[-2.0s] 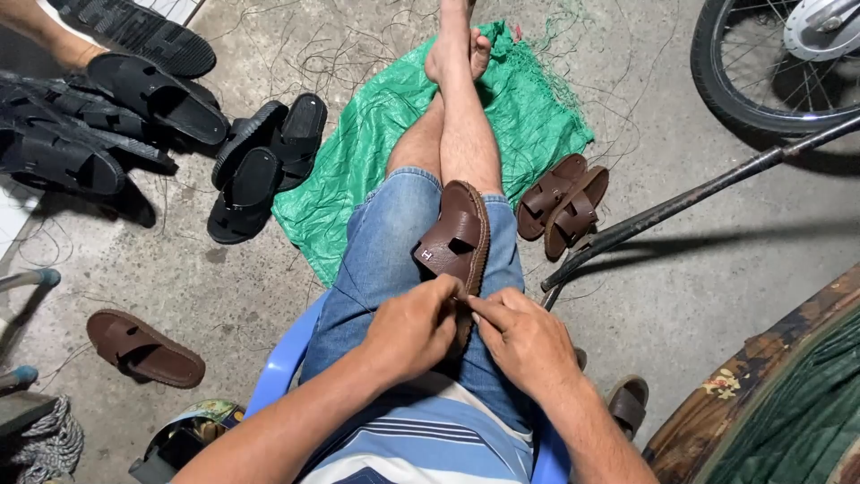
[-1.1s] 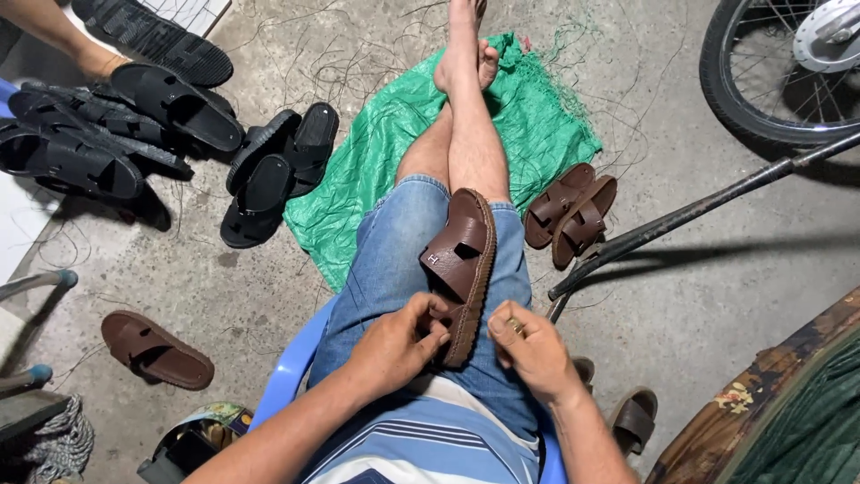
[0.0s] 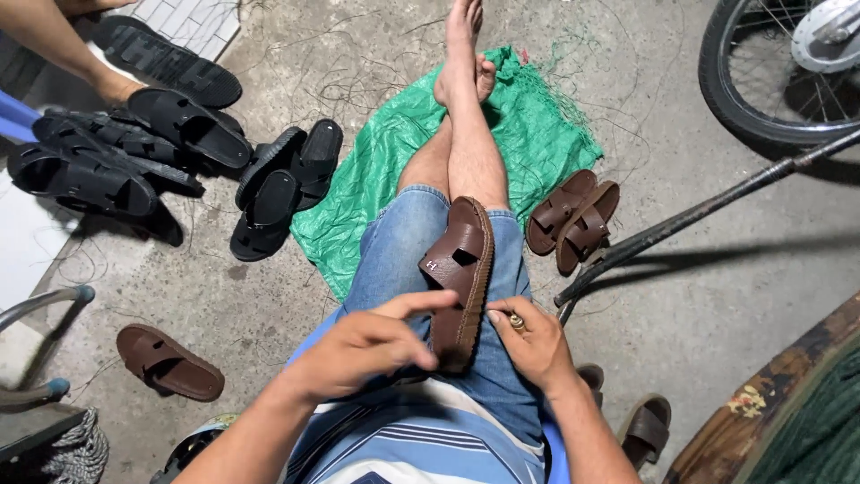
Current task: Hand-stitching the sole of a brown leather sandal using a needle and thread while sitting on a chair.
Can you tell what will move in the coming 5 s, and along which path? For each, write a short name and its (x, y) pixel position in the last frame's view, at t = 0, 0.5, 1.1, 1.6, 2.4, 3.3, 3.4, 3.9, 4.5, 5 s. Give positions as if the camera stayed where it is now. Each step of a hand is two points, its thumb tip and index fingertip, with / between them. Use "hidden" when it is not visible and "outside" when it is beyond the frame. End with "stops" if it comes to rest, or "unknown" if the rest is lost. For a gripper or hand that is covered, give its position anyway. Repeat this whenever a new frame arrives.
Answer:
brass-handled stitching awl: (513, 320) (507, 326) (592, 343) (569, 331) (489, 311) hidden hidden hidden hidden hidden
left hand: (411, 350)/(434, 363) (452, 315)/(456, 301) (259, 257)/(273, 247) (395, 307)/(404, 293) (462, 319)/(462, 312) (472, 321)/(477, 312) (471, 320)/(476, 312) (466, 317)/(469, 308) (429, 338)/(440, 339) (455, 317)/(450, 302)
right hand: (488, 315)/(483, 308) (484, 317)/(477, 313) (596, 304)/(600, 325) (591, 292)/(562, 321) (503, 328)/(488, 312) (503, 325)/(488, 316) (501, 321)/(487, 312) (487, 314)/(476, 304) (487, 330)/(476, 302) (481, 323)/(474, 301)

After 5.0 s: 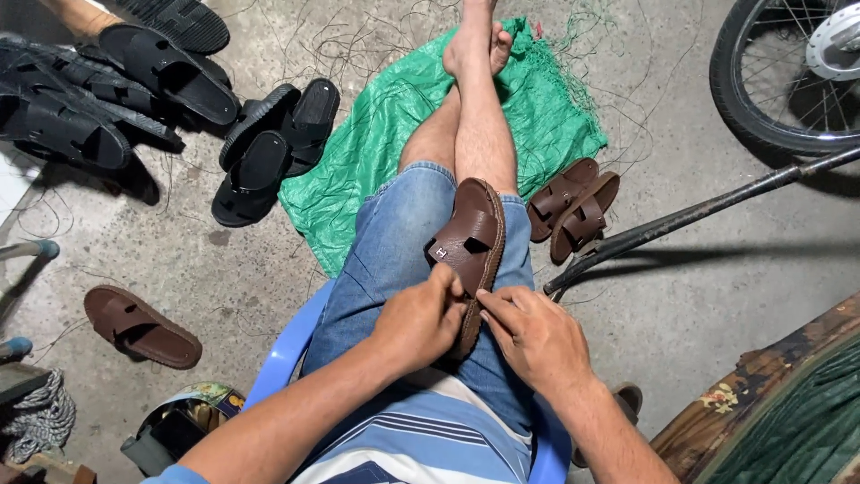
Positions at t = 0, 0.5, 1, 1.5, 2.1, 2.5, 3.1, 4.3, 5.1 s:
brown leather sandal: (469, 259) (469, 257) (466, 263) (465, 261) (467, 265) (461, 275) (460, 258) (443, 318) (462, 307)
brass-handled stitching awl: hidden (529, 318) (524, 316) (494, 314) (561, 306) (517, 311) (511, 306) (507, 321) (526, 290)
left hand: (458, 307)/(454, 291) (460, 282)/(486, 264) (448, 312)/(450, 287) (443, 317)/(440, 288) (445, 313)/(452, 303) (418, 327)/(429, 350) (442, 300)/(461, 285) (448, 320)/(444, 333) (420, 335)/(431, 339)
right hand: (485, 315)/(480, 292) (533, 336)/(518, 295) (492, 315)/(492, 316) (468, 315)/(459, 303) (539, 293)/(560, 253) (494, 304)/(491, 300) (489, 298)/(487, 298) (472, 308)/(475, 262) (491, 288)/(494, 246)

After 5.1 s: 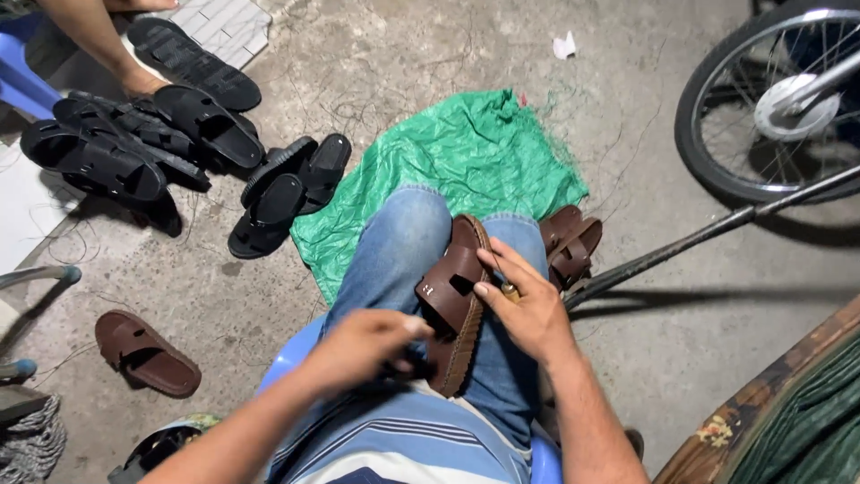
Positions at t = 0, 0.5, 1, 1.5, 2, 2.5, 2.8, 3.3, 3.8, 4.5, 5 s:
brass-handled stitching awl: (508, 288) hidden hidden hidden hidden hidden hidden hidden (510, 343) (531, 333) (500, 351)
left hand: (416, 325)/(426, 333) (420, 348)/(414, 310) (456, 360)/(444, 321) (461, 359)/(455, 326) (437, 354)/(441, 335) (433, 336)/(444, 329) (441, 349)/(449, 339) (470, 348)/(474, 338) (453, 347)/(458, 340) (434, 345)/(434, 323) (433, 358)/(431, 331)
right hand: (478, 286)/(480, 251) (504, 328)/(484, 295) (492, 353)/(467, 328) (484, 361)/(471, 329) (478, 354)/(469, 328) (478, 347)/(466, 325) (478, 350)/(465, 324) (529, 361)/(495, 325) (483, 332)/(496, 348) (515, 342)/(519, 305) (479, 346)/(479, 337)

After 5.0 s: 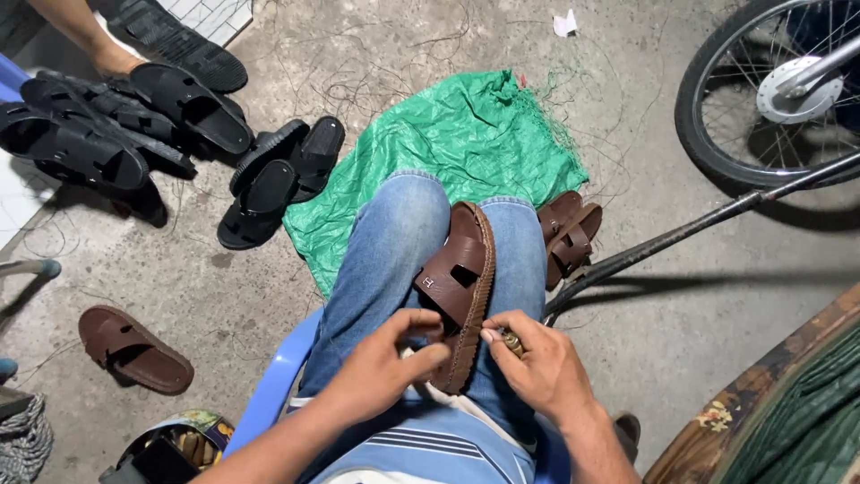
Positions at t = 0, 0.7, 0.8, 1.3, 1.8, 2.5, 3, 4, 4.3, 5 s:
brown leather sandal: (458, 290) (456, 290) (456, 290) (461, 285) (465, 283) (465, 266) (458, 281) (467, 283) stops
brass-handled stitching awl: (511, 342) hidden hidden hidden hidden hidden hidden (530, 341) (562, 340) (510, 356)
left hand: (442, 351)/(438, 322) (345, 304)/(340, 292) (410, 338)/(412, 304) (460, 341)/(454, 301) (469, 341)/(466, 314) (473, 339)/(486, 307) (432, 341)/(444, 330) (442, 343)/(489, 301) (485, 352)/(484, 308) (456, 360)/(469, 347)
right hand: (489, 337)/(488, 327) (520, 360)/(501, 322) (498, 357)/(482, 324) (507, 344)/(480, 316) (495, 347)/(485, 320) (493, 328)/(489, 322) (491, 339)/(484, 321) (519, 369)/(490, 327) (551, 365)/(519, 321) (486, 359)/(487, 362)

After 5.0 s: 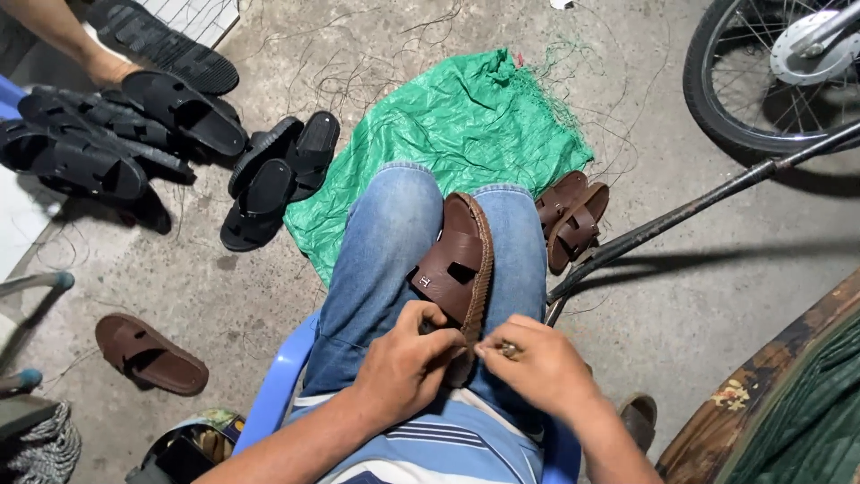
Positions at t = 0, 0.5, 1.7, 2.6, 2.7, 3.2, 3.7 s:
brass-handled stitching awl: (507, 348) (556, 332) hidden hidden hidden hidden hidden
left hand: (449, 355)/(462, 342) (433, 338)/(442, 327) (392, 333)/(381, 299) (464, 333)/(453, 320) (458, 336)/(449, 324) (438, 338)/(447, 336) (440, 344)/(461, 306)
right hand: (481, 352)/(483, 355) (531, 318)/(534, 297) (601, 324)/(585, 298) (478, 337)/(474, 316) (478, 337)/(471, 316) (488, 337)/(468, 312) (516, 356)/(485, 313)

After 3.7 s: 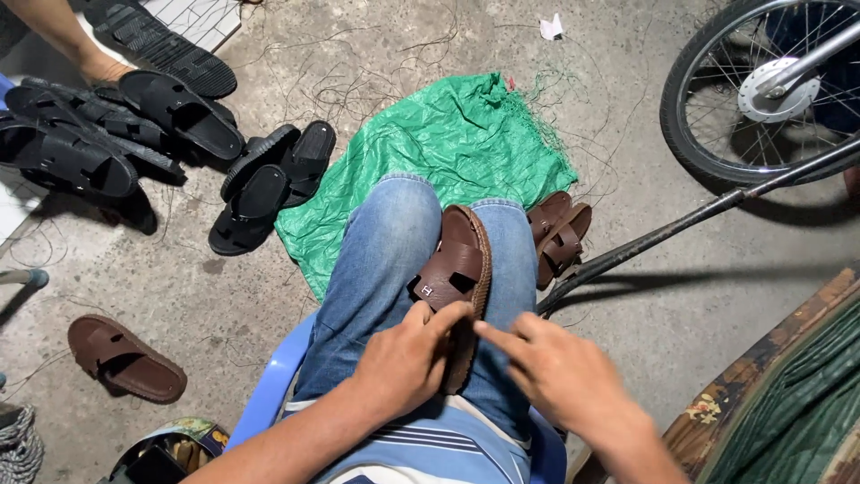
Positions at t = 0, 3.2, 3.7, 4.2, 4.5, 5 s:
brown leather sandal: (454, 289) hidden hidden (480, 264) (472, 301) (467, 294)
brass-handled stitching awl: hidden hidden hidden hidden (522, 354) (518, 331)

